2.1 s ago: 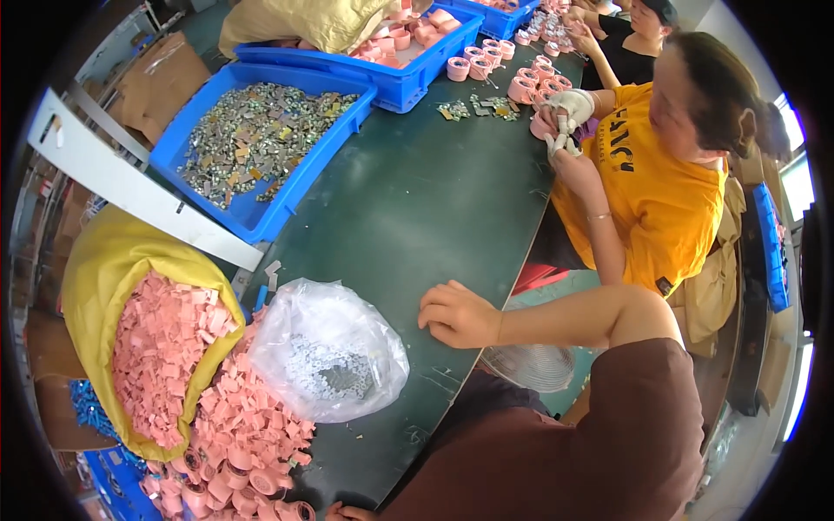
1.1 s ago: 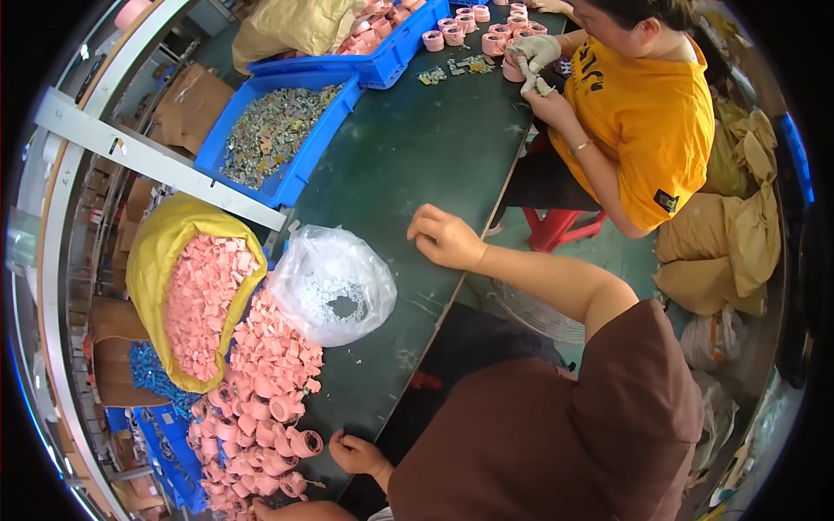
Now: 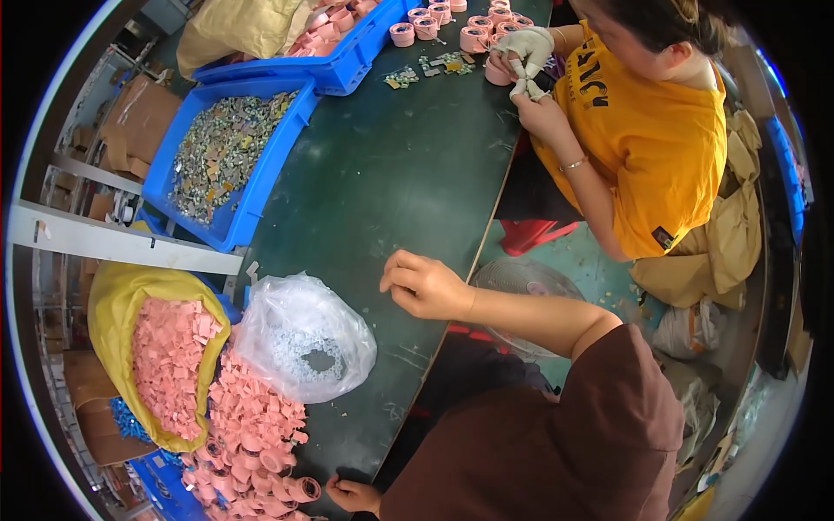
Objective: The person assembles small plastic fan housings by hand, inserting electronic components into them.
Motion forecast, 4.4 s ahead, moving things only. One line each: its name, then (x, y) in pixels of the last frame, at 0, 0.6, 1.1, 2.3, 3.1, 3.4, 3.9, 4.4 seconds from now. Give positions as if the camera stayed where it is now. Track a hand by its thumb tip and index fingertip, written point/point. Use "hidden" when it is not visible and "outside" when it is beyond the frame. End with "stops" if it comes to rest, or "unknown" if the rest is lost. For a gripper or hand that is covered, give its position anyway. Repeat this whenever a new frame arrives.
left hand: (334, 485)/(333, 479) (337, 486)/(335, 480) (338, 486)/(336, 480) (338, 486)/(336, 481) (342, 483)/(341, 481) (344, 483)/(341, 480) (353, 479)/(350, 473) (357, 474)/(354, 472)

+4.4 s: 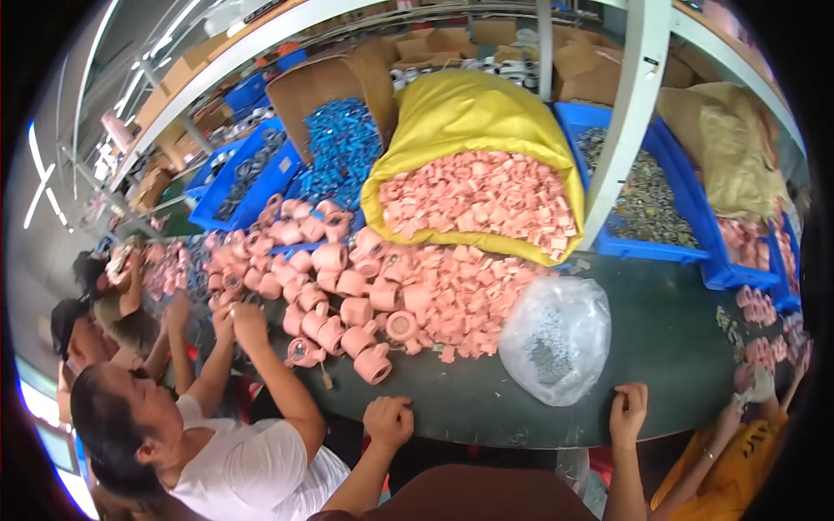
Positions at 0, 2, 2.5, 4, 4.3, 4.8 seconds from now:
pink fan housing with wired circuit board: hidden hidden hidden (658, 361) (625, 387) (484, 401)
left hand: (403, 406)/(408, 403) (380, 385)/(383, 378) (383, 390)/(385, 380) (386, 394)/(391, 391) (388, 398)/(396, 394) (487, 418)/(477, 380)

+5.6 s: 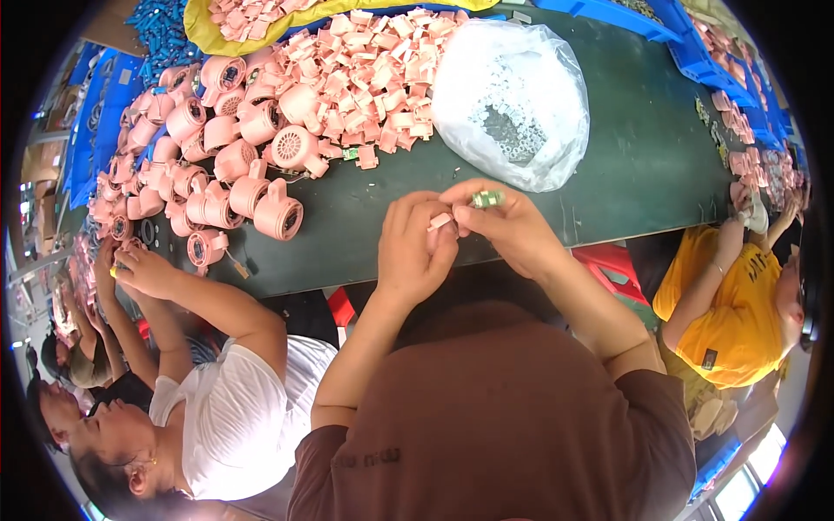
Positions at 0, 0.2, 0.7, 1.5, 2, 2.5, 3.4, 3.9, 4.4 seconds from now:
pink fan housing with wired circuit board: (446, 225) (437, 228) (435, 233) (428, 240) (426, 241) (431, 241) (417, 252) (433, 253) (419, 232)
small pink plastic cover: hidden hidden hidden hidden hidden hidden (426, 189) (444, 205) (432, 219)
left hand: (449, 229)/(443, 209) (443, 226)/(440, 213) (430, 224)/(433, 214) (415, 227)/(422, 212) (416, 227)/(422, 214) (424, 225)/(427, 217) (398, 218)/(413, 212) (411, 221)/(430, 211) (415, 219)/(416, 204)
right hand: (459, 213)/(445, 202) (467, 223)/(458, 205) (451, 221)/(450, 211) (448, 229)/(447, 191) (444, 224)/(442, 213) (445, 219)/(442, 212) (432, 185)/(418, 177) (447, 209)/(431, 185) (438, 233)/(424, 204)

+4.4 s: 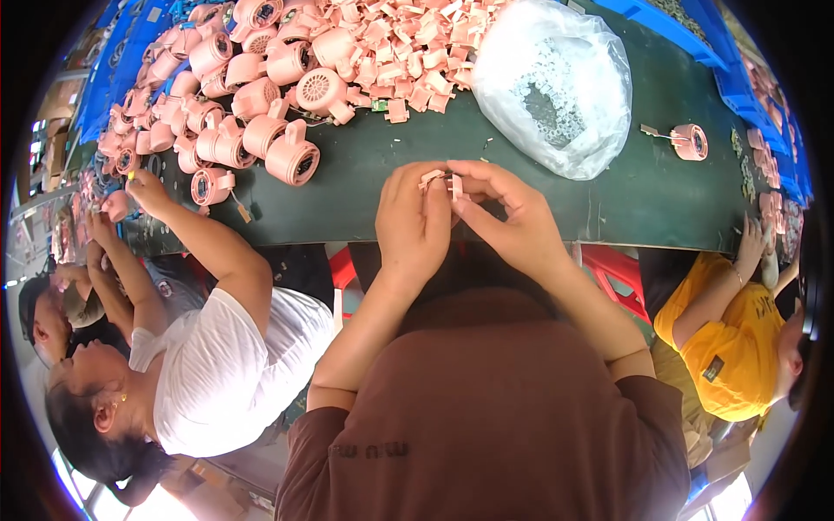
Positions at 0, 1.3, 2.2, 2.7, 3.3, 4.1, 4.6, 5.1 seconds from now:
pink fan housing with wired circuit board: (440, 198) (449, 197) (468, 198) (467, 199) (472, 189) (462, 196) (456, 200) (426, 217)
small pink plastic cover: (456, 186) (450, 191) hidden hidden hidden hidden (462, 190) (438, 207)
left hand: (438, 184)/(441, 169) (457, 202)/(454, 185) (486, 198)/(478, 186) (490, 197)/(479, 178) (493, 196)/(477, 173) (482, 198)/(474, 180) (466, 196)/(455, 177) (440, 215)/(429, 192)
right hand: (461, 201)/(450, 169) (489, 199)/(482, 177) (558, 122)/(553, 122) (501, 187)/(495, 181) (495, 178)/(493, 166) (482, 192)/(483, 176) (478, 188)/(472, 178) (487, 192)/(477, 188)

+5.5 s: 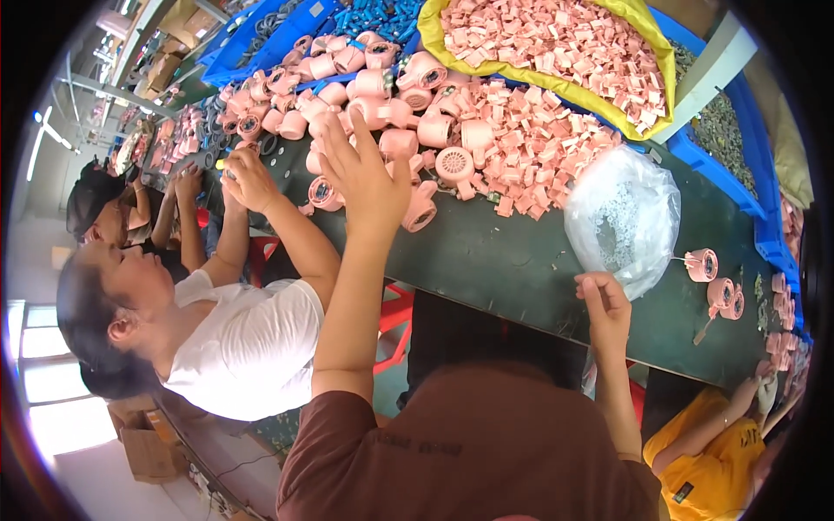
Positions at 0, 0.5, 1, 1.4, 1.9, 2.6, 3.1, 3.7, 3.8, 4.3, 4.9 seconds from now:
pink fan housing with wired circuit board: (701, 266) (713, 263) (704, 305) (540, 284) (548, 282) (526, 288) (520, 288) (513, 290) (512, 289) (526, 279) (532, 274)
small pink plastic cover: hidden hidden hidden hidden hidden hidden hidden (538, 195) (539, 196) (545, 271) (532, 267)
left hand: (408, 153)/(363, 108) (501, 270)/(512, 254) (500, 270)/(511, 261) (522, 297)/(530, 269) (538, 295)/(548, 270) (515, 275)/(522, 268) (519, 277)/(520, 272) (515, 275)/(514, 270) (513, 273)/(513, 270) (519, 263)/(521, 260) (522, 270)/(529, 257)
right hand: (588, 283)/(582, 282) (689, 266)/(712, 259) (679, 297)/(691, 287) (533, 299)/(543, 263) (522, 289)/(535, 260) (540, 280)/(540, 273) (532, 277)/(532, 271) (544, 198)/(541, 180) (545, 199)/(541, 181) (546, 280)/(540, 258) (532, 276)/(531, 258)

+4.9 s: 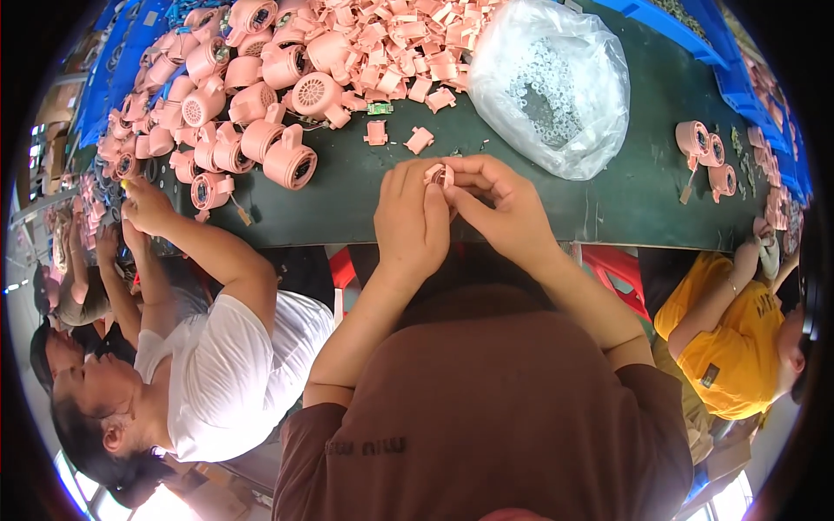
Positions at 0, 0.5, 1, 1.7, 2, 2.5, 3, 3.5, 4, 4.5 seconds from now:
pink fan housing with wired circuit board: (440, 193) (440, 195) (431, 221) (447, 214) (459, 203) (448, 208) (433, 211) (430, 210) (430, 213) (421, 207)
small pink plastic cover: (448, 177) (443, 181) (426, 178) (445, 191) (469, 191) (458, 198) (443, 201) hidden hidden hidden
left hand: (436, 185)/(441, 166) (441, 191)/(446, 171) (412, 178)/(431, 172) (446, 196)/(442, 188) (467, 199)/(468, 184) (459, 207)/(459, 194) (445, 209)/(446, 195) (441, 211)/(439, 192) (444, 211)/(442, 193) (441, 210)/(424, 190)
right hand: (451, 189)/(442, 167) (447, 198)/(450, 176) (456, 194)/(449, 179) (466, 197)/(465, 195) (553, 100)/(555, 97) (527, 95)/(533, 89) (520, 122)/(519, 116) (443, 213)/(431, 204) (444, 212)/(434, 201) (431, 203)/(432, 196)

